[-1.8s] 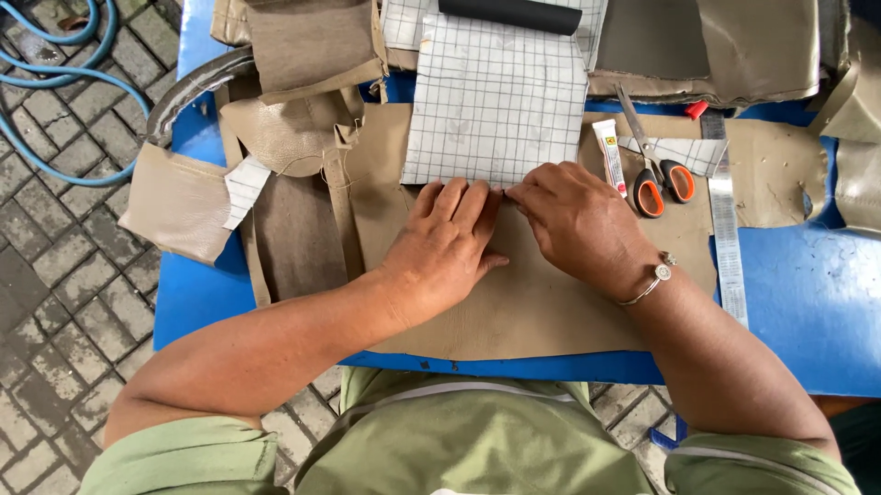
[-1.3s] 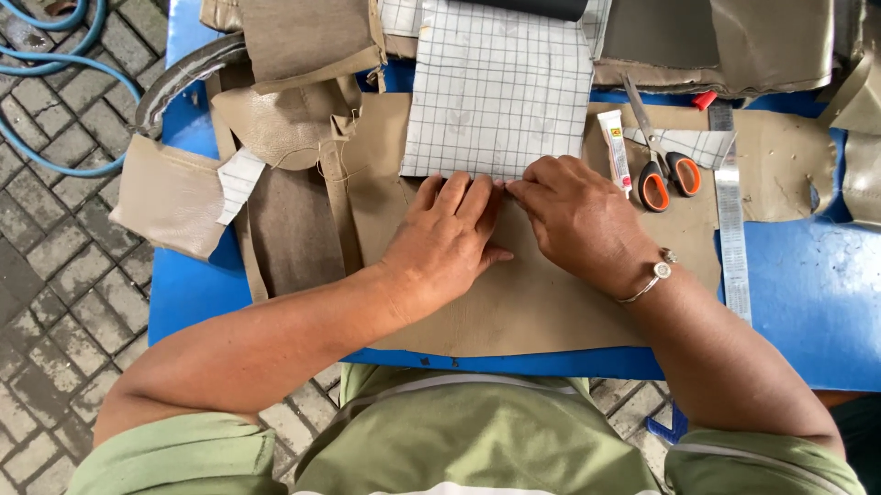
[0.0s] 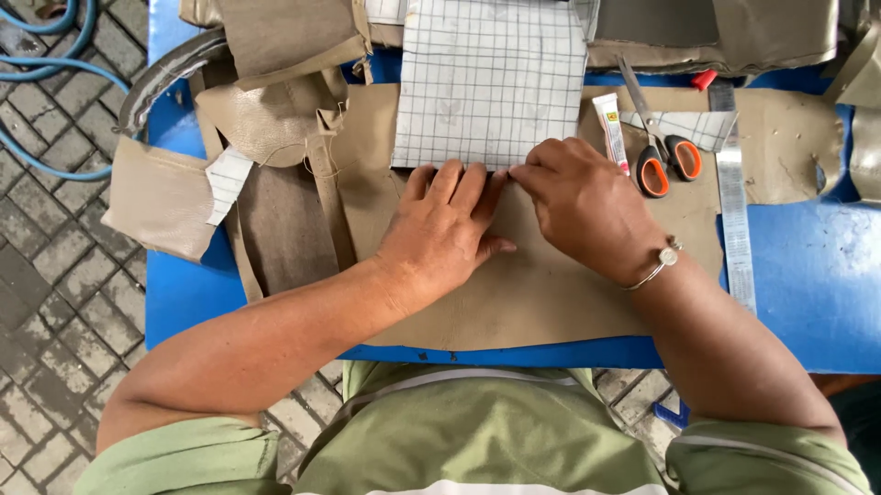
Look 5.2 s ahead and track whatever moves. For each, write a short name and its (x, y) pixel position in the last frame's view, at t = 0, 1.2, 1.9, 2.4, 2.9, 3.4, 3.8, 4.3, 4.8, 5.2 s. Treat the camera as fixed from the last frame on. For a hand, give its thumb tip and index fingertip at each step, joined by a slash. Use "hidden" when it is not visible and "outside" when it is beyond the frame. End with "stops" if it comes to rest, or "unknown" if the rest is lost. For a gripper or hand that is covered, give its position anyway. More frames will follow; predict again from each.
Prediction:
left hand: (506, 247)/(498, 179) (512, 248)/(510, 177) (520, 247)/(522, 176) (519, 249)/(523, 173) (519, 248)/(522, 180) (524, 244)/(519, 179) (517, 246)/(507, 187) (448, 179)/(441, 167) (427, 165)/(416, 166) (415, 177)/(414, 160)
right hand: (526, 180)/(524, 182) (550, 180)/(543, 186) (563, 195)/(565, 197) (575, 191)/(570, 193) (567, 185)/(544, 186) (551, 181)/(528, 183) (547, 188)/(525, 179) (541, 194)/(513, 184) (542, 198)/(511, 181) (548, 200)/(513, 179)

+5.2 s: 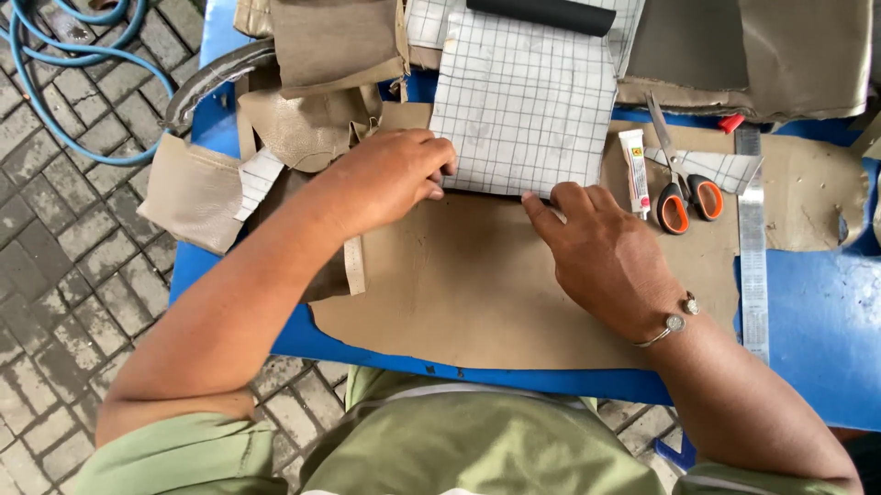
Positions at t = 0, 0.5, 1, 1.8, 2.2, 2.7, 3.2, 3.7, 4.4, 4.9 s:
left hand: (442, 195)/(442, 179) (438, 187)/(434, 184) (437, 182)/(443, 183) (498, 201)/(481, 204) (501, 191)/(490, 195) (503, 188)/(494, 193) (494, 188)/(492, 186) (488, 179)/(491, 181) (516, 184)/(509, 198) (510, 218)/(522, 192)
right hand: (570, 229)/(537, 206) (566, 225)/(535, 205) (570, 227)/(536, 202) (541, 204)/(545, 209) (540, 200)/(548, 209) (539, 201)/(548, 206) (546, 196)/(545, 194) (542, 187)/(544, 186) (552, 186)/(540, 178) (563, 182)/(566, 175)

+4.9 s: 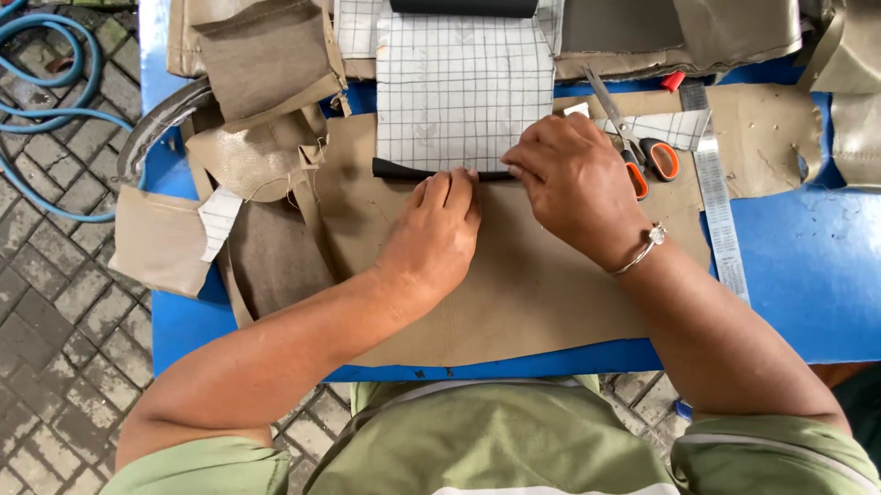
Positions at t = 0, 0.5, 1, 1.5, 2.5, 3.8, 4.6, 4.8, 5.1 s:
left hand: (464, 212)/(472, 184) (473, 209)/(487, 178) (484, 217)/(490, 186) (490, 218)/(492, 184) (509, 229)/(503, 177) (429, 188)/(422, 175) (426, 176)/(418, 165) (421, 180)/(413, 175) (416, 177)/(407, 178)
right hand: (510, 168)/(512, 161) (508, 178)/(513, 167) (537, 155)/(536, 153) (532, 172)/(538, 165) (541, 174)/(558, 168) (497, 200)/(474, 183) (495, 202)/(476, 187) (499, 203)/(473, 183) (502, 206)/(471, 182)

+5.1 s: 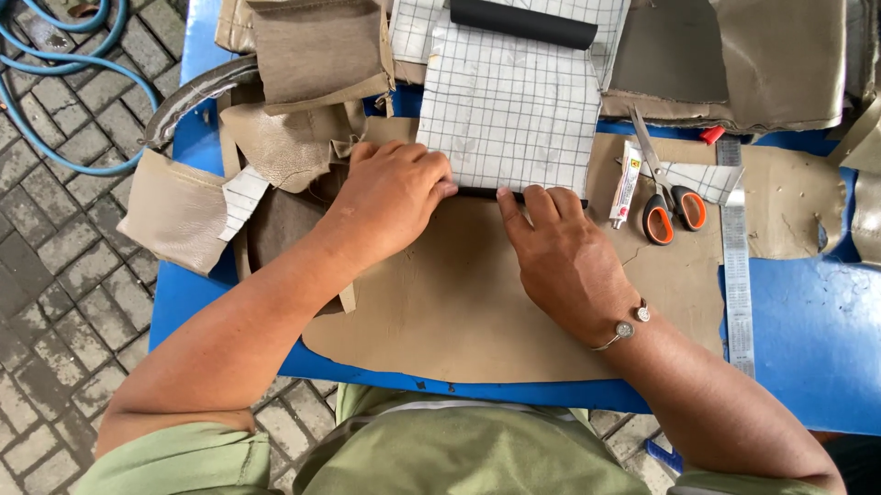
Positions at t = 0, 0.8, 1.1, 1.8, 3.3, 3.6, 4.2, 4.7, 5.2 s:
left hand: (451, 189)/(440, 188) (440, 207)/(437, 178) (439, 194)/(431, 184) (430, 185)/(422, 179) (440, 195)/(440, 182) (464, 189)/(462, 190) (469, 183)/(465, 186) (462, 175)/(479, 170) (480, 200)/(479, 185)
right hand: (535, 231)/(506, 202) (535, 231)/(505, 197) (532, 233)/(504, 199) (537, 235)/(507, 199) (532, 236)/(513, 202) (532, 231)/(515, 203) (525, 198)/(527, 198) (529, 187)/(528, 186) (535, 182)/(528, 180)

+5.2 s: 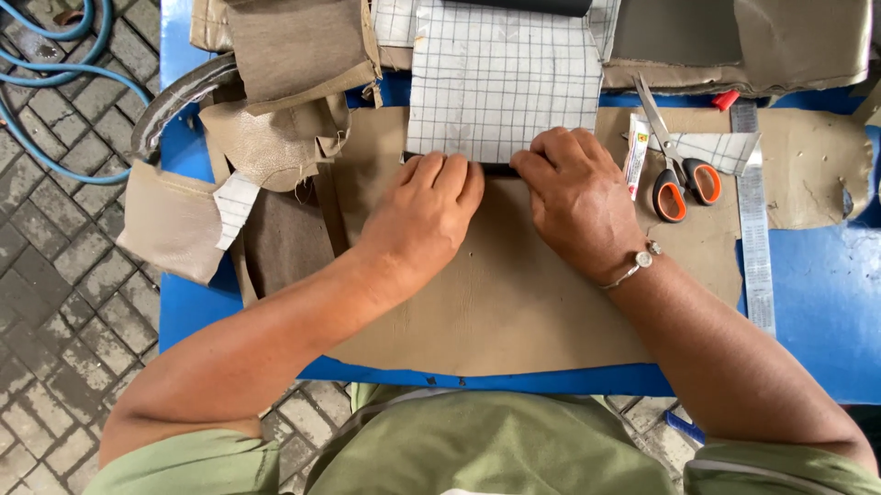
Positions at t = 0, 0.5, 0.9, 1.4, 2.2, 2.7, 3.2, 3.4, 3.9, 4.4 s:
left hand: (473, 191)/(472, 175) (506, 224)/(499, 172) (503, 223)/(499, 173) (503, 225)/(499, 175) (486, 218)/(500, 171) (498, 226)/(499, 172) (478, 204)/(482, 171) (453, 171)/(459, 172) (451, 166)/(461, 162) (463, 155)/(464, 159)
right hand: (530, 167)/(523, 166) (570, 174)/(551, 177) (557, 185)/(549, 186) (539, 171)/(536, 170) (550, 205)/(538, 191) (574, 190)/(564, 189) (533, 197)/(526, 190) (532, 194)/(525, 189) (535, 173)/(531, 169) (537, 167)/(529, 168)

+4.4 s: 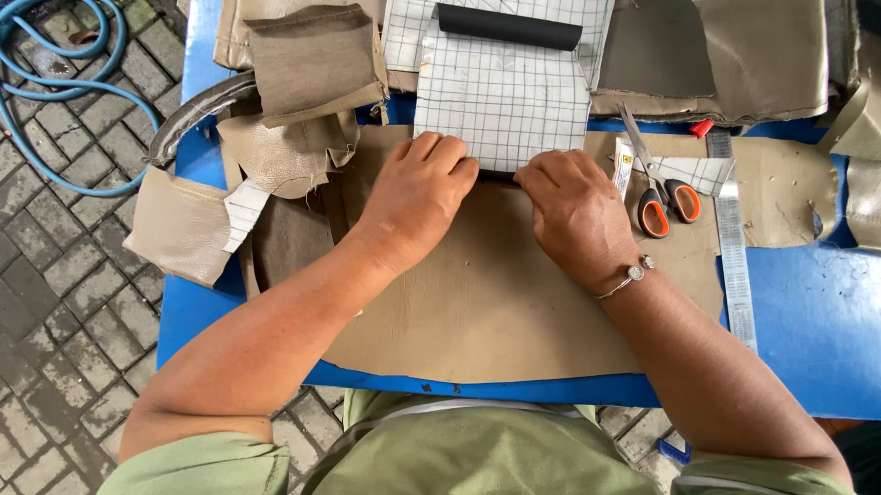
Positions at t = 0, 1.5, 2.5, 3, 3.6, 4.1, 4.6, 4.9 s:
left hand: (463, 171)/(464, 175) (457, 170)/(464, 164) (457, 179)/(463, 173) (466, 200)/(467, 184) (466, 209)/(483, 176) (471, 215)/(484, 169) (493, 215)/(485, 149) (478, 211)/(487, 149)
right hand: (532, 183)/(525, 184) (548, 170)/(527, 166) (555, 181)/(538, 177) (545, 183)/(536, 183) (545, 215)/(524, 181) (524, 209)/(523, 166) (516, 204)/(524, 152) (516, 214)/(512, 166)

